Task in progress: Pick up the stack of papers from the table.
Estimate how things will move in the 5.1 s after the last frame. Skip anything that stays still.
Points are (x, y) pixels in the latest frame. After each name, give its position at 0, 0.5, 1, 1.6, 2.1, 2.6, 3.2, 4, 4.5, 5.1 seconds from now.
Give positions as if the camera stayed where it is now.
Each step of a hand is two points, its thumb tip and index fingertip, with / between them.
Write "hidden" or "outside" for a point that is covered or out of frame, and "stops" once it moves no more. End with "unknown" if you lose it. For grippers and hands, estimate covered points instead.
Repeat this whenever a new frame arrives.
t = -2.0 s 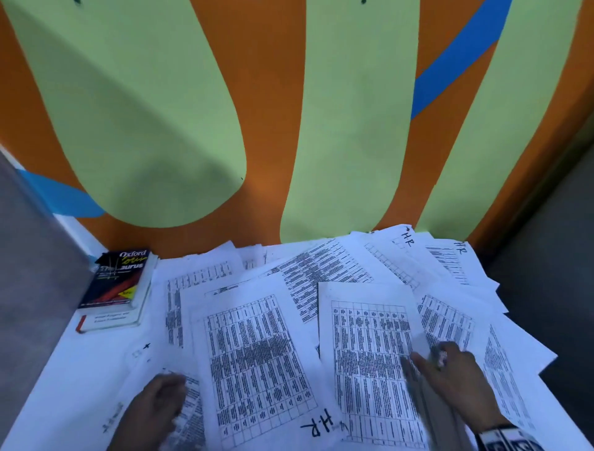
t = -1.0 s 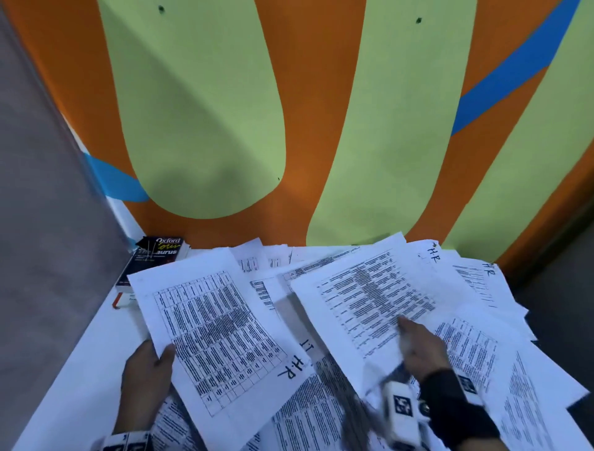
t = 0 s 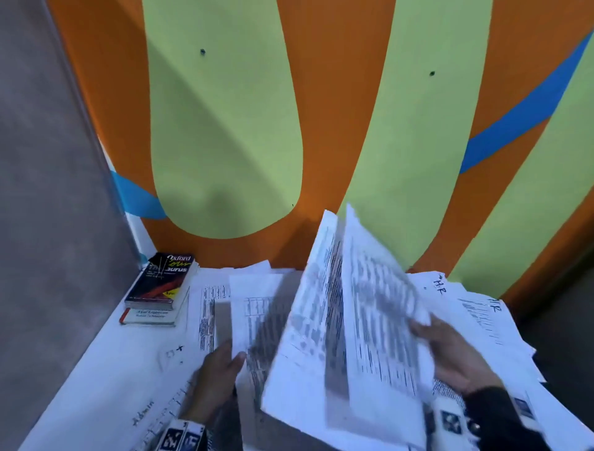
stack of printed papers: (265, 339) (328, 366) (329, 299) (272, 275) (220, 264) (238, 268) (256, 272) (211, 281) (172, 285) (102, 283)
printed sheets marked IT: hidden (425, 341) (425, 341) (398, 332) (392, 330) (415, 351) (434, 382) (453, 363) (322, 415) (337, 375)
left hand: (243, 353)/(250, 342) (283, 341)/(282, 326) (283, 296)/(267, 275) (237, 289)/(238, 290) (194, 281)/(191, 303) (213, 282)/(208, 304) (232, 287)/(230, 300) (186, 299)/(184, 306) (145, 303)/(140, 317) (79, 314)/(75, 327)
right hand: (405, 328)/(391, 315) (363, 352)/(368, 346) (372, 306)/(379, 288) (348, 365)/(361, 341) (345, 377)/(353, 371) (417, 435)/(417, 427) (450, 408)/(516, 398) (502, 371)/(506, 365) (352, 384)/(363, 384) (379, 336)/(382, 334)

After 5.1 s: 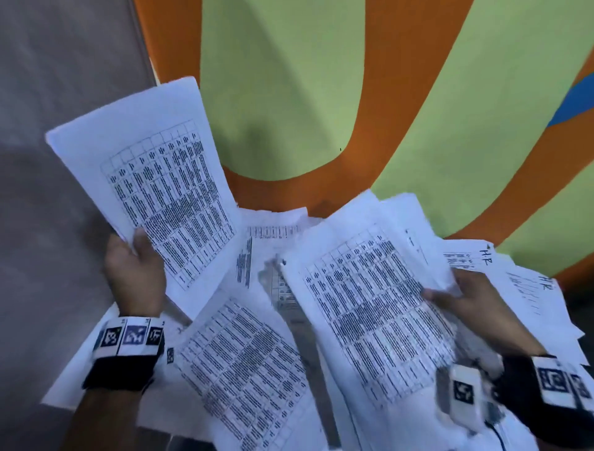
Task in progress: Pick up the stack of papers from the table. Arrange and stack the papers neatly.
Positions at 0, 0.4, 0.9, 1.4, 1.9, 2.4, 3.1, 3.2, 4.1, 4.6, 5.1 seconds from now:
stack of printed papers: (158, 200) (131, 208) (136, 209) (321, 266) (365, 253) (370, 251) (380, 247) (379, 239) (237, 180) (226, 177) (229, 172)
printed sheets marked IT: (376, 316) (263, 366) (276, 355) (349, 276) hidden hidden hidden hidden hidden hidden hidden
bunch of printed table sheets: hidden (326, 277) (326, 277) hidden hidden hidden hidden hidden (313, 286) (326, 283) (369, 286)
left hand: (137, 227)/(134, 239) (101, 237)/(98, 244) (103, 236)/(104, 236) (257, 237)/(259, 222) (354, 270)/(324, 216) (318, 227)/(319, 218) (335, 231)/(326, 205) (338, 231)/(321, 194) (215, 182)/(211, 191) (206, 184)/(200, 202) (207, 176)/(204, 187)
right hand: (420, 290)/(423, 289) (295, 327)/(303, 327) (311, 327)/(316, 329) (388, 273)/(385, 269) (400, 267)/(400, 255) (419, 256)/(433, 232) (428, 255)/(438, 256) (423, 248)/(440, 228) (328, 273)/(316, 239) (340, 243)/(347, 245) (390, 279)/(413, 291)

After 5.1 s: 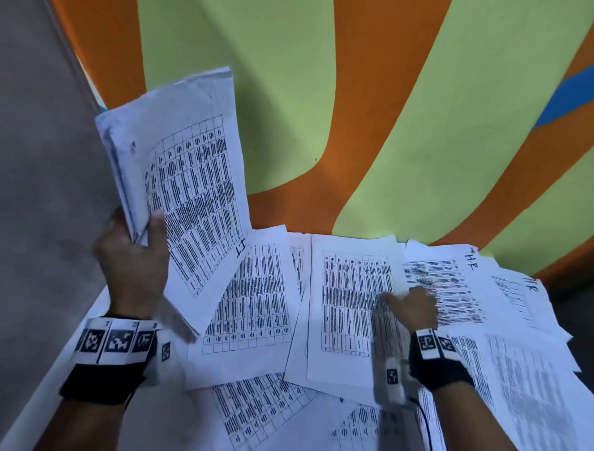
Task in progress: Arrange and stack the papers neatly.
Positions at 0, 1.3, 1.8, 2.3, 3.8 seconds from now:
stack of printed papers: (184, 200) (88, 219) (90, 222) (169, 208) (424, 296)
bunch of printed table sheets: (355, 305) (275, 275) (243, 303) (319, 262) hidden
left hand: (155, 208)/(154, 220) (42, 236)/(44, 254) (40, 239)/(45, 265) (146, 217)/(131, 246) (374, 285)/(371, 258)
right hand: (377, 295)/(401, 306) (313, 257)/(304, 251) (273, 279)/(286, 270) (371, 256)/(364, 240) (485, 302)/(515, 274)

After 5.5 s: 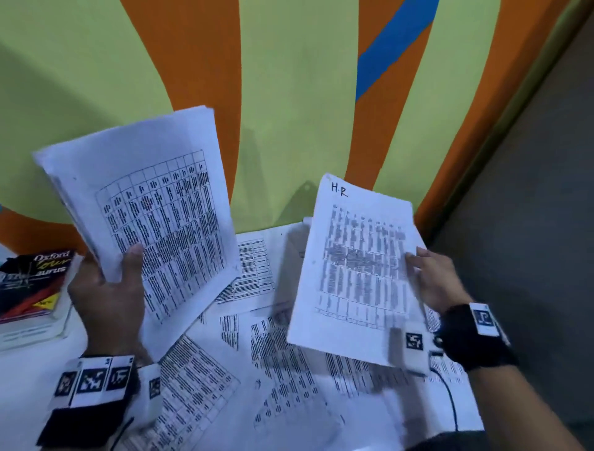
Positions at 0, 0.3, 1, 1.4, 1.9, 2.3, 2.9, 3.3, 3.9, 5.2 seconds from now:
stack of printed papers: (153, 232) (75, 233) outside outside outside outside outside (139, 306) (188, 279) (16, 250)
printed sheets marked HR: (360, 270) (279, 249) (258, 271) (207, 351) (158, 418) (174, 319) (188, 297) (226, 233) hidden hidden
printed sheets marked IT: hidden hidden hidden hidden (204, 281) (204, 281) hidden hidden hidden (224, 269)
left hand: (136, 243)/(130, 263) (70, 244)/(49, 244) outside outside outside outside outside (75, 304)/(76, 290) (139, 277)/(60, 248) outside
right hand: (414, 254)/(404, 251) (312, 276)/(311, 278) (302, 252)/(305, 244) (220, 288)/(227, 289) (181, 359)/(191, 344) (201, 294)/(205, 296) (212, 278)/(216, 279) (223, 267)/(220, 269) (237, 263)/(248, 235) (291, 269)/(297, 271)

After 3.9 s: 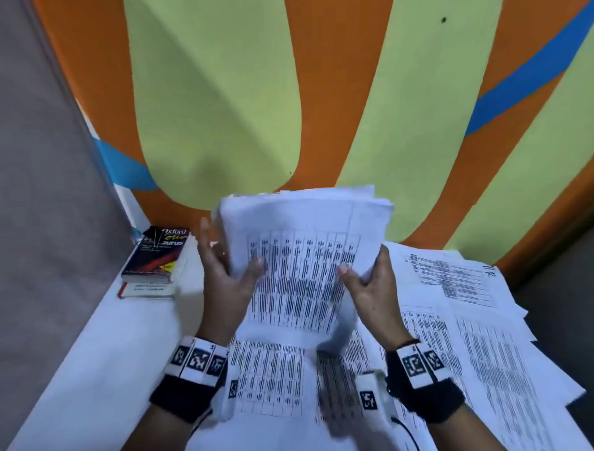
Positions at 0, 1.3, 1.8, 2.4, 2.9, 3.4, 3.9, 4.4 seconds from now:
stack of printed papers: (299, 270) (182, 220) (198, 220) (211, 220) (179, 218) (177, 228) (171, 231) (156, 235)
printed sheets marked IT: hidden (311, 271) (355, 338) (358, 330) (263, 348) (261, 351) (259, 349) (323, 293)
left hand: (262, 260)/(214, 224) (146, 241)/(139, 239) (170, 234)/(159, 230) (184, 235)/(174, 238) (158, 234)/(162, 228) (150, 245)/(145, 243) (141, 247)/(140, 240) (125, 251)/(119, 248)
right hand: (341, 266)/(354, 244) (369, 286)/(378, 289) (407, 282)/(418, 269) (393, 316)/(425, 295) (304, 316)/(319, 315) (287, 331)/(317, 301) (292, 315)/(300, 318) (339, 299)/(339, 306)

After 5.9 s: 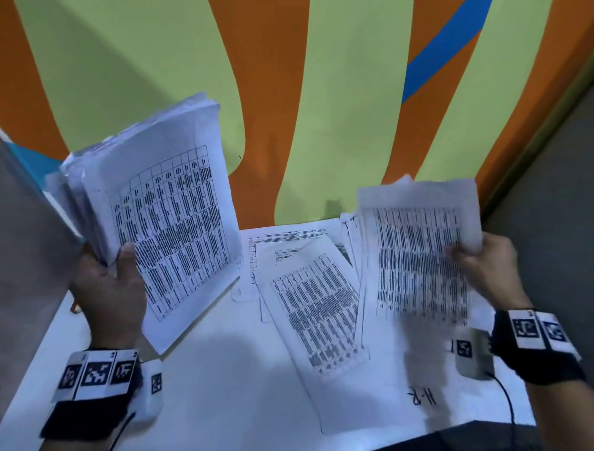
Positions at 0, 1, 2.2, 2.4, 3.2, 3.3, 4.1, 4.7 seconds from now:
stack of printed papers: (160, 223) (192, 236) (152, 242) (153, 245) (290, 280) (292, 283) (304, 264) (316, 238)
printed sheets marked IT: (418, 265) (333, 307) (279, 343) (287, 340) (304, 275) (301, 280) hidden hidden
left hand: (127, 240)/(119, 245) (158, 242)/(152, 247) (117, 256)/(106, 256) (120, 259)/(109, 260) (241, 255)/(248, 251) (245, 254)/(255, 251) (257, 237)/(250, 223) (271, 229)/(260, 219)
right hand: (449, 247)/(454, 244) (351, 274)/(366, 268) (309, 316)/(321, 298) (312, 301)/(323, 289) (333, 237)/(331, 237) (331, 244)/(329, 239) (345, 229)/(354, 218) (355, 236)/(363, 216)

